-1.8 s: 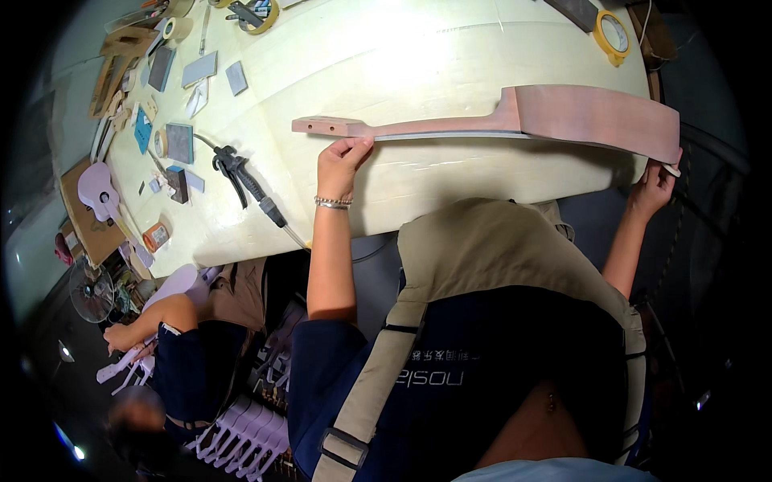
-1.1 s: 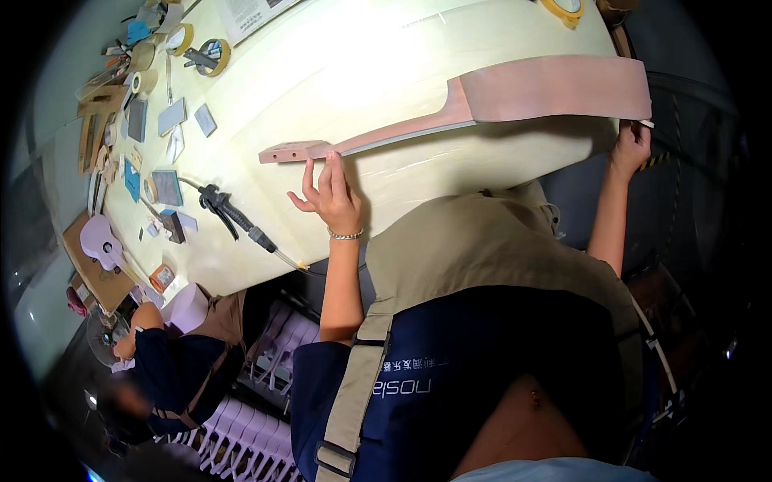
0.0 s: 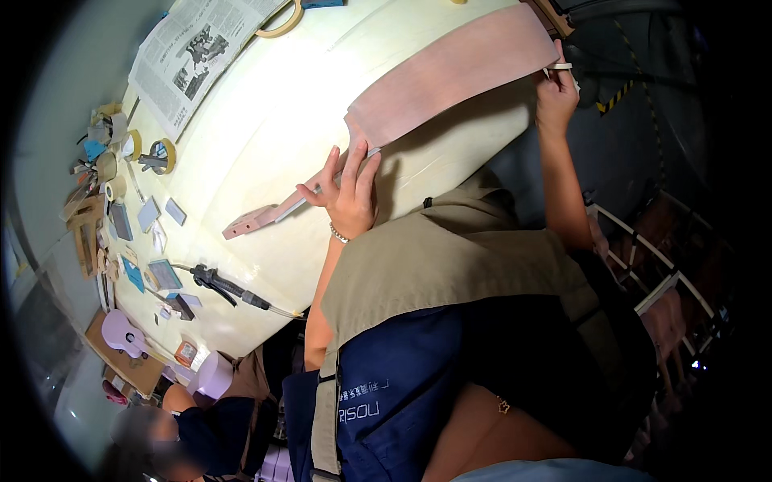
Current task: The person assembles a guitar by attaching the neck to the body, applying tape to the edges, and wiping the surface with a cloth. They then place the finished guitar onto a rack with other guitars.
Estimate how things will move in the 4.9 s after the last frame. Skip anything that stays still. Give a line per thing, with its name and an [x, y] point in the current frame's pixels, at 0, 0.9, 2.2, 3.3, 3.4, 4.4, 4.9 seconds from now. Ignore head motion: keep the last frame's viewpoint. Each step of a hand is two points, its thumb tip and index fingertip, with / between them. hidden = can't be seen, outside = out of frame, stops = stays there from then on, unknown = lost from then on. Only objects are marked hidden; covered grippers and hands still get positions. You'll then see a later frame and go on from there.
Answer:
pinkish-brown wooden guitar: [404, 104] outside [123, 298] [129, 296] [128, 294] [146, 309] [259, 222]
small roll of white masking tape: [561, 66] [663, 76] [643, 132] [713, 187] [713, 186] [278, 201] [325, 165]
right hand: [532, 65]/[552, 43] [582, 57]/[669, 36] [489, 192]/[617, 1] unknown

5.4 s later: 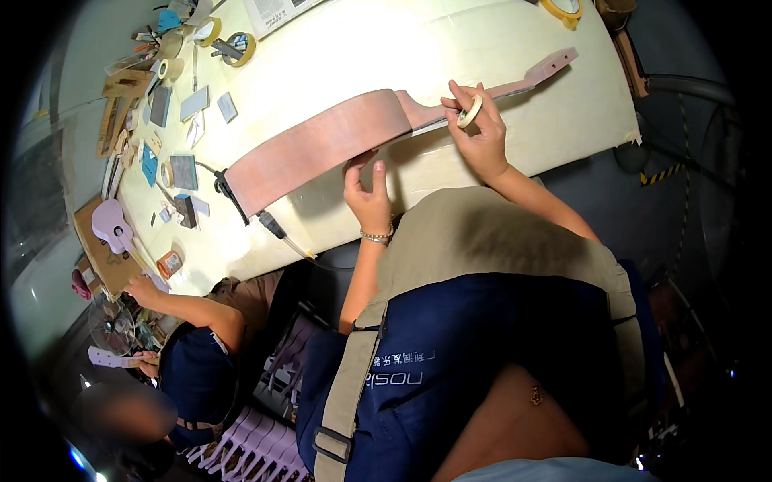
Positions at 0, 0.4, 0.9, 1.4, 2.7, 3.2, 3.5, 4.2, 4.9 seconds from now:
pinkish-brown wooden guitar: [358, 133] [360, 129] [358, 134] [362, 136] [361, 121] [348, 128] [334, 141] [345, 168] [334, 146]
small roll of white masking tape: [470, 111] [476, 110] [581, 76] [579, 74] [576, 71] [617, 124] [613, 117] [603, 101] [603, 101]
left hand: [378, 164]/[371, 155] [363, 168]/[367, 156] [365, 178]/[367, 162] [399, 166]/[403, 135] [516, 90]/[512, 90] [505, 95]/[491, 78] [456, 128]/[438, 109] [449, 142]/[439, 121] [263, 178]/[237, 168]
right hand: [452, 113]/[448, 86] [461, 114]/[469, 81] [559, 75]/[576, 54] [556, 75]/[572, 56] [548, 72]/[567, 50] [596, 122]/[605, 114] [560, 111]/[576, 73] [505, 124]/[506, 97] [448, 108]/[432, 112]

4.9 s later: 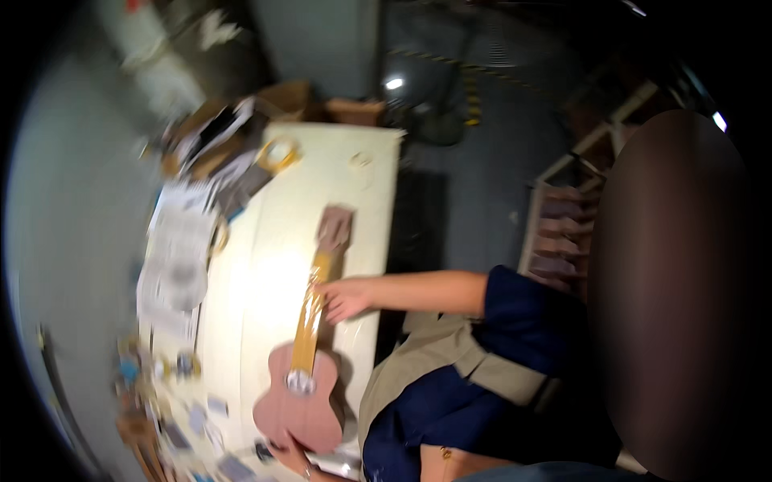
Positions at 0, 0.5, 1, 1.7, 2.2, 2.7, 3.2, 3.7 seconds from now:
pinkish-brown wooden guitar: [300, 374] [474, 298] [496, 345] [522, 368] [516, 373] hidden hidden hidden
light-topped guitar with dark headstock: hidden hidden hidden hidden hidden [528, 357] [544, 289] [313, 333]
small white label sticker: hidden hidden hidden hidden hidden hidden [661, 311] [421, 200]
left hand: [287, 432]/[267, 441] [373, 371]/[334, 345] [423, 369]/[420, 332] [425, 393]/[415, 367] [418, 401]/[408, 382] [419, 392]/[409, 377] [416, 303]/[387, 276] [281, 403]/[274, 393]
right hand: [319, 285]/[320, 297] [599, 248]/[574, 222] [507, 365]/[513, 363] [526, 368]/[529, 370] [535, 378]/[538, 379] [499, 375]/[509, 368] [627, 310]/[616, 301] [397, 214]/[382, 236]

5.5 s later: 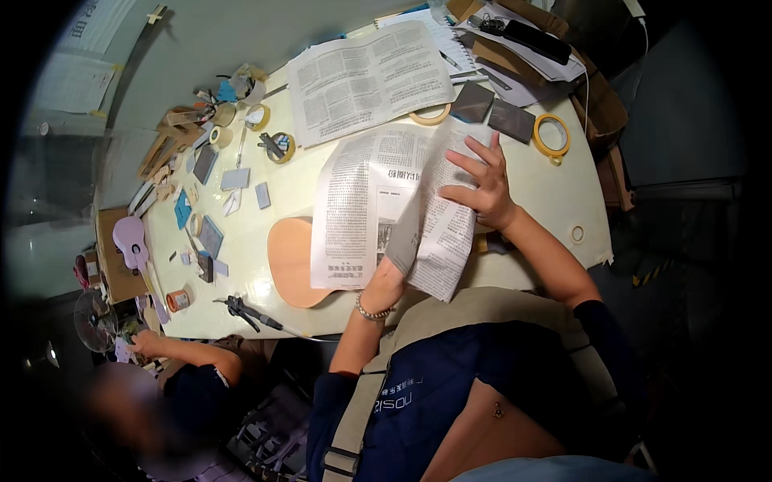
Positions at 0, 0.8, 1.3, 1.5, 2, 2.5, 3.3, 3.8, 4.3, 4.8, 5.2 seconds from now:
light-topped guitar with dark headstock: [304, 259] [304, 259] [304, 259] [353, 259] [360, 257] [359, 259] [353, 253] [353, 253] [350, 259] [354, 269] [356, 258]
sheet of newspaper: [392, 211] [346, 256] [355, 240] [346, 249] [349, 256] [342, 252] [340, 247] [339, 246] [333, 253] [344, 255] [344, 244]
small white label sticker: hidden [509, 237] [509, 237] [509, 237] [509, 237] [510, 233] [510, 232] [505, 226] [605, 253] hidden hidden
left hand: [410, 253]/[413, 228] [343, 276]/[323, 256] [351, 250]/[338, 214] [338, 256]/[320, 204] [350, 282]/[348, 264] [362, 278]/[348, 259] [369, 275]/[350, 263] [368, 271]/[348, 260] [362, 276]/[345, 268] [390, 258]/[378, 248] [362, 266]/[344, 250]
right hand: [453, 194]/[453, 182] [422, 243]/[419, 234] [427, 229]/[429, 227] [426, 229]/[428, 229] [435, 229]/[436, 228] [516, 239]/[525, 234] [521, 230]/[522, 232] [514, 225]/[520, 230] [611, 256]/[603, 257] [606, 269]/[601, 271] [590, 273]/[592, 270]

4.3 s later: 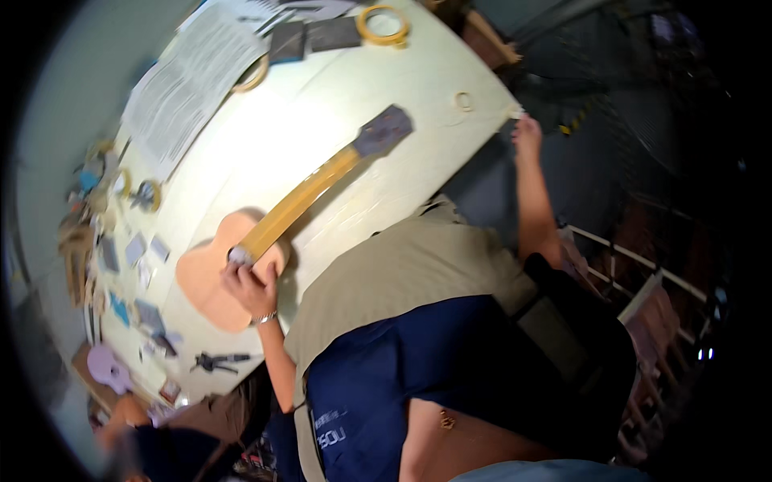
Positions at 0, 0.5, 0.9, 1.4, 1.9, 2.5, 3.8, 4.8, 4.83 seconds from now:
light-topped guitar with dark headstock: [247, 251] [241, 257] [248, 247] [251, 246] [326, 159] [348, 141] [369, 139] stops
small roll of white masking tape: [463, 101] [463, 101] [463, 101] [473, 103] [523, 136] [407, 180] [508, 83] stops
left hand: [271, 261]/[252, 262] [275, 227]/[257, 224] [263, 251]/[240, 246] [296, 191]/[282, 166] [228, 244]/[232, 242] [331, 205]/[346, 203] [262, 243]/[265, 242] [280, 252]/[268, 235] [280, 252]/[269, 234]
right hand: [524, 113]/[516, 119] [526, 130]/[521, 135] [508, 138]/[510, 135] [473, 104]/[478, 106] [524, 132]/[512, 125] [376, 199]/[384, 158] [501, 86]/[513, 65] [495, 84]/[504, 67] [494, 84]/[503, 67]

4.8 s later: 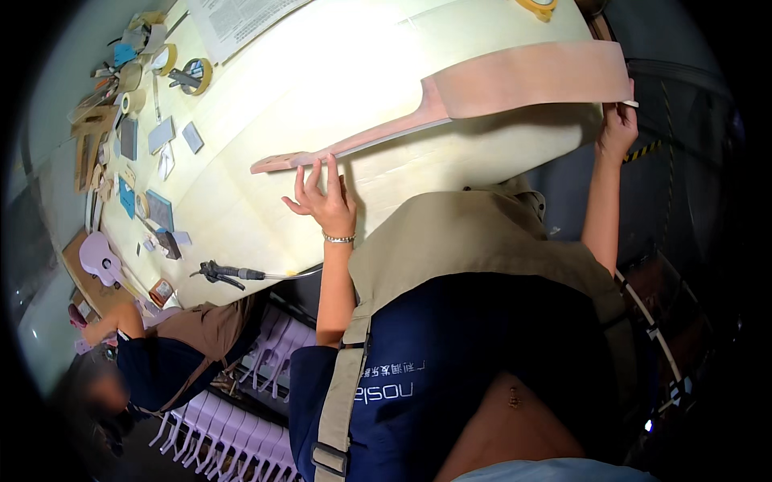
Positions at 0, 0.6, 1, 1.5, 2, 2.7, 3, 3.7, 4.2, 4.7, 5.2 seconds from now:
light-topped guitar with dark headstock: [479, 89] [481, 82] [480, 81] [532, 53] outside [160, 163] [175, 161] [152, 173] [145, 138] [150, 70] [164, 106]
small roll of white masking tape: [630, 104] [622, 101] [612, 96] [587, 85] [720, 159] [728, 187] [729, 193] [730, 189] [729, 160] [726, 133] [726, 143]
left hand: [337, 180]/[332, 158] [424, 145]/[434, 119] [424, 132]/[446, 119] [525, 96]/[533, 9] [413, 465]/outside [368, 267]/[351, 334] [374, 264]/[377, 321] [377, 303]/[394, 326] [393, 289]/[401, 323] [394, 276]/[398, 301] [389, 290]/[397, 307]
right hand: [609, 94]/[620, 82] [602, 92]/[620, 80] [594, 89]/[607, 78] [564, 80]/[603, 74] unknown

